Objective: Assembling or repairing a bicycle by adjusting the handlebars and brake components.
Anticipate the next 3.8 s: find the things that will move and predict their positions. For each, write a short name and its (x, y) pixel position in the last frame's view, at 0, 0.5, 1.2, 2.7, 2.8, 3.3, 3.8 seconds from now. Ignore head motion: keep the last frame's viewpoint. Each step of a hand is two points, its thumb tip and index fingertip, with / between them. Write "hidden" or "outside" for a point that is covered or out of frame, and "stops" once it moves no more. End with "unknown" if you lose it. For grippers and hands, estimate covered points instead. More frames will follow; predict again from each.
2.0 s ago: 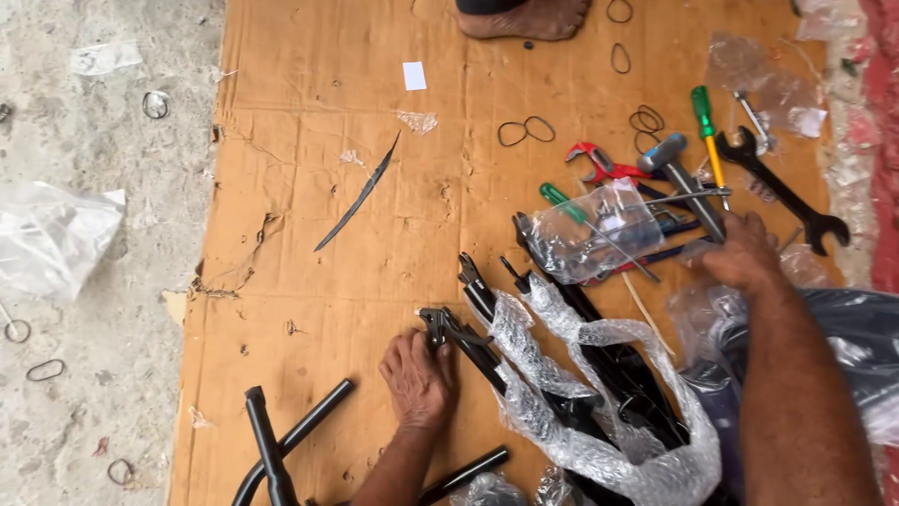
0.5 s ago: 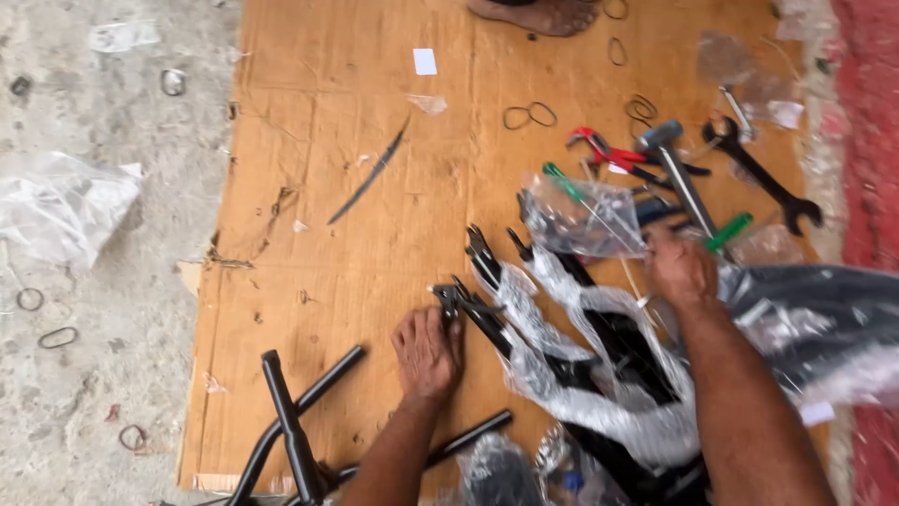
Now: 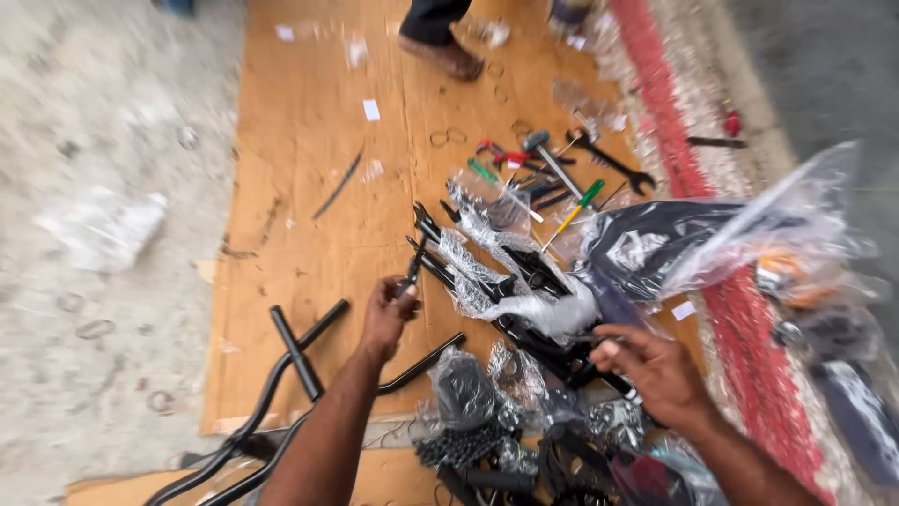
black brake lever: (413, 270) (535, 470) outside (469, 487) (476, 502) (473, 488) (479, 495)
metal T-handle wrench: (596, 337) outside outside (546, 480) outside (519, 499) outside
left hand: (411, 289)/(400, 279) outside/(505, 470) outside outside outside outside outside
right hand: (608, 350)/(598, 328) outside outside outside outside outside outside

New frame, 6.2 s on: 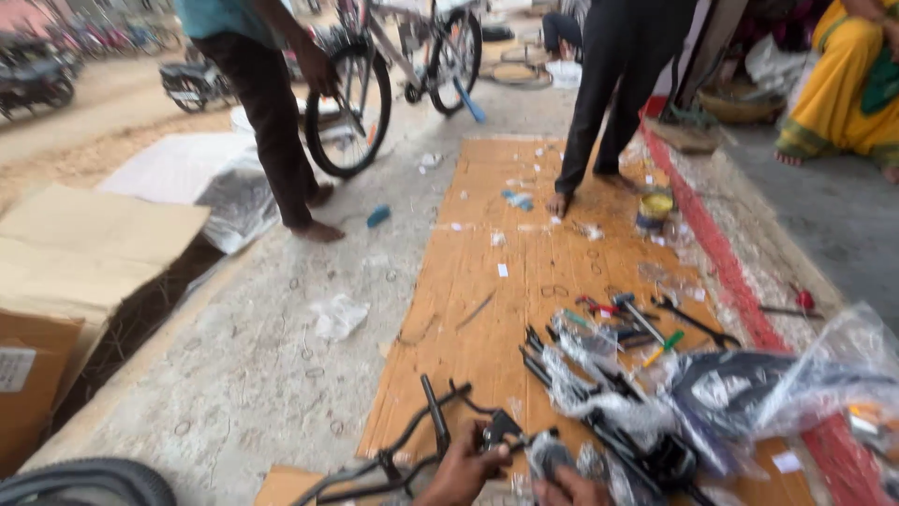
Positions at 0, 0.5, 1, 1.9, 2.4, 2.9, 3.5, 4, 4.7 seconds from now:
black brake lever: (499, 429) (543, 467) (550, 473) (547, 484) (547, 494) (546, 500) (545, 505) outside (543, 495)
metal T-handle wrench: hidden (553, 493) (554, 499) outside outside outside (599, 490) (596, 491) outside
left hand: (502, 440)/(500, 431) outside/(532, 472) outside/(535, 479) outside/(534, 485) outside/(531, 502) outside/(533, 500) outside/(531, 504) outside/(531, 505) outside/(538, 489)

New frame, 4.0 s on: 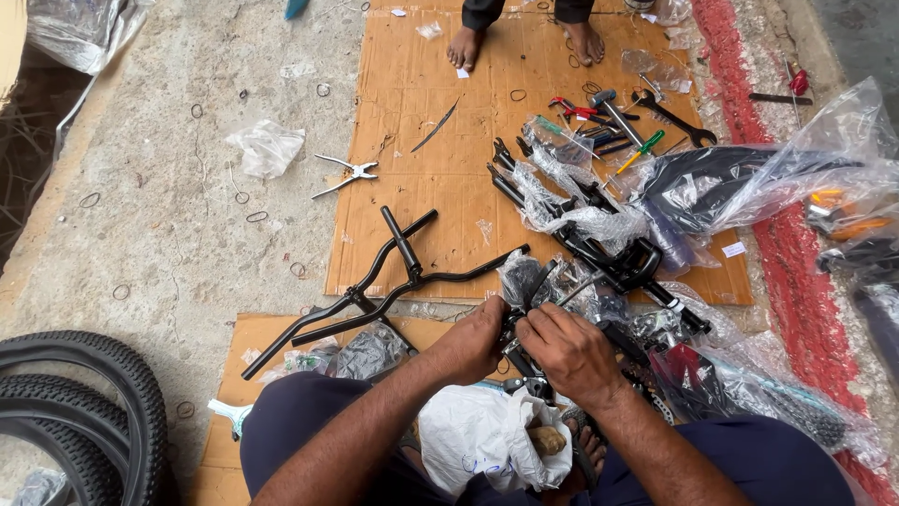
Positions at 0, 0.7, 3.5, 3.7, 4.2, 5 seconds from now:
black brake lever: (513, 318) (513, 305) (527, 324) (519, 293) (541, 297) (534, 276)
metal T-handle wrench: (569, 298) (523, 315) (566, 325) (562, 277) (582, 260) (554, 291)
left hand: (502, 344)/(501, 315) (512, 329)/(508, 300) (529, 350)/(527, 331) (537, 325)/(539, 290) (530, 312)/(541, 300) (517, 288)/(529, 283)
right hand: (533, 330)/(525, 317) (519, 318)/(518, 319) (560, 335)/(555, 313) (552, 318)/(554, 288) (556, 293)/(562, 273) (547, 302)/(542, 294)

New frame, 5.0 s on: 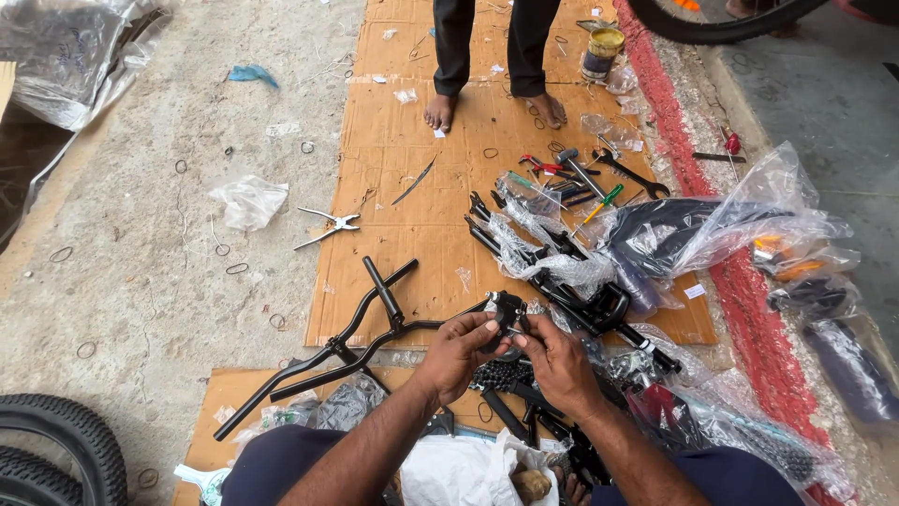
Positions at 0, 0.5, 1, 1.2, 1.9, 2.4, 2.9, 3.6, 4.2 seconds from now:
black brake lever: (507, 312) (509, 314) (503, 311) (503, 314) (511, 326) (512, 324) (496, 310) (506, 314) (488, 305)
metal T-handle wrench: (525, 325) (518, 335) (514, 361) (523, 330) (524, 351) (536, 348) (531, 355) (560, 330) (511, 353)
left hand: (492, 324)/(503, 320) (495, 330)/(502, 320) (498, 336)/(501, 317) (495, 334)/(499, 322) (500, 347)/(504, 334) (503, 348)/(508, 332) (487, 330)/(481, 323) (493, 334)/(483, 327) (476, 320)/(468, 319)
right hand: (520, 334)/(515, 328) (525, 341)/(523, 324) (519, 338)/(511, 340) (516, 341)/(514, 343) (530, 354)/(525, 341) (520, 354)/(516, 349) (540, 336)/(527, 335) (561, 325)/(554, 322) (519, 374)/(498, 356)

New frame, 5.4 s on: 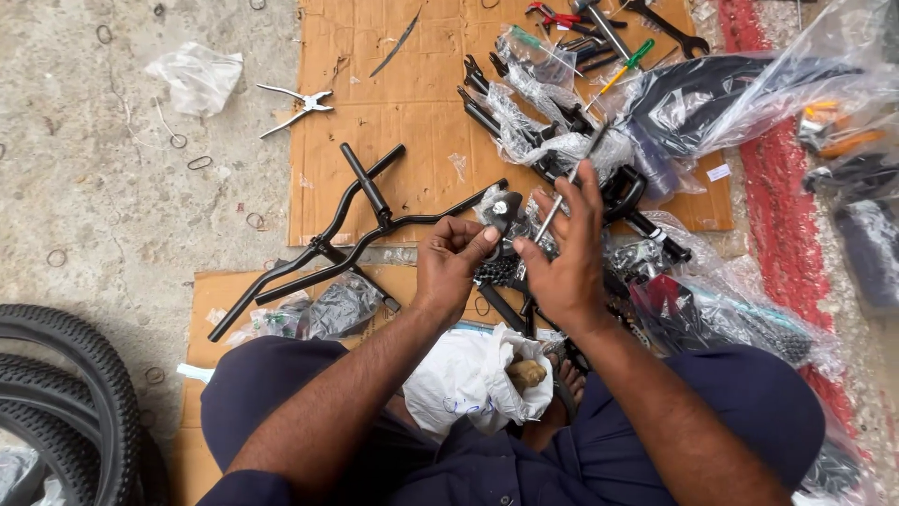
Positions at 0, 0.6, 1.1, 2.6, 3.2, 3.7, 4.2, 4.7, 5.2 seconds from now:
black brake lever: (501, 214) (452, 272) (423, 273) stops
metal T-handle wrench: (565, 194) (599, 199) (481, 354) hidden (583, 236) (584, 239) (569, 199) (506, 218) (498, 249)
white woven sack: (475, 377) (475, 377) (458, 408) (427, 359) (427, 359) hidden hidden hidden hidden
clear plastic bag of small parts: (602, 234) (602, 234) (602, 234) (602, 234) (602, 234) (525, 266) hidden hidden hidden
left hand: (494, 233)/(483, 234) (448, 266)/(436, 273) (451, 187)/(444, 185) (418, 191)/(416, 189) (405, 198)/(401, 203) (422, 211)/(417, 215) (480, 241)/(496, 236) (492, 243)/(487, 239) (492, 248)/(493, 242)
right hand: (520, 237)/(547, 188) (571, 226)/(564, 219) (496, 416)/(479, 404) (474, 293)/(465, 286) (578, 254)/(589, 241) (582, 275)/(578, 263) (548, 264)/(538, 242) (503, 254)/(497, 227) (505, 250)/(501, 244)

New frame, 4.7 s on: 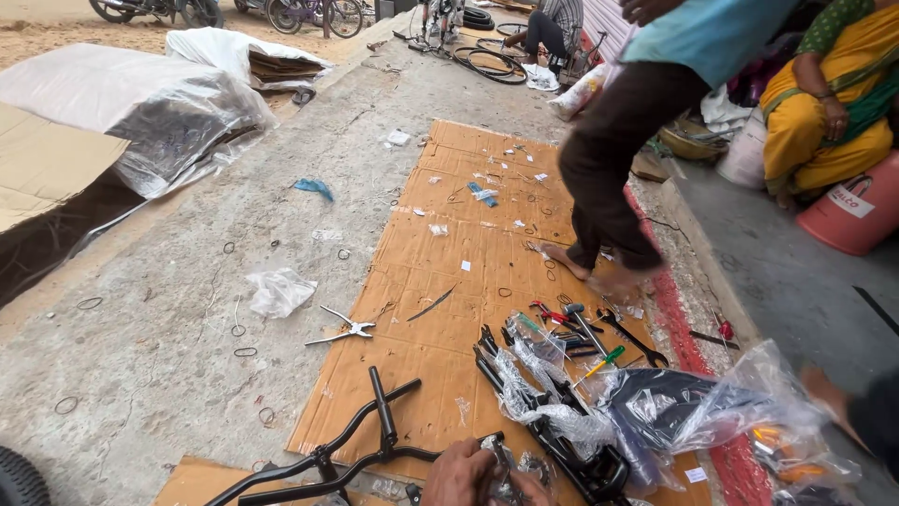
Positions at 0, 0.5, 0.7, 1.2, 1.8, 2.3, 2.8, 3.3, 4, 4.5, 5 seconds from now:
metal T-handle wrench: (503, 461) (494, 488) (528, 452) (516, 484) (485, 472) (453, 503) (474, 494) (533, 457) (516, 482) (552, 453) (622, 444)
clear plastic bag of small parts: (503, 475) (493, 451) (501, 469) (493, 466) (494, 471) (503, 468) (494, 481) (532, 469) (528, 464) (531, 485) (538, 458)
left hand: (495, 470)/(491, 466) (494, 475)/(496, 469) (502, 473)/(488, 471) (488, 457)/(478, 455) (464, 439)/(463, 426) (466, 473)/(456, 469) (443, 413)/(440, 415) outside/(479, 458) (493, 487)/(471, 445) (492, 500)/(486, 442) (469, 445)/(467, 454)
right hand: (498, 496)/(494, 467) (501, 488)/(498, 483) (526, 471)/(538, 480) (495, 479)/(486, 478) (482, 498)/(481, 482) (477, 502)/(466, 499) outside (508, 482)/(522, 473) (502, 505)/(515, 505) (528, 476)/(526, 477) (583, 456)/(577, 450)

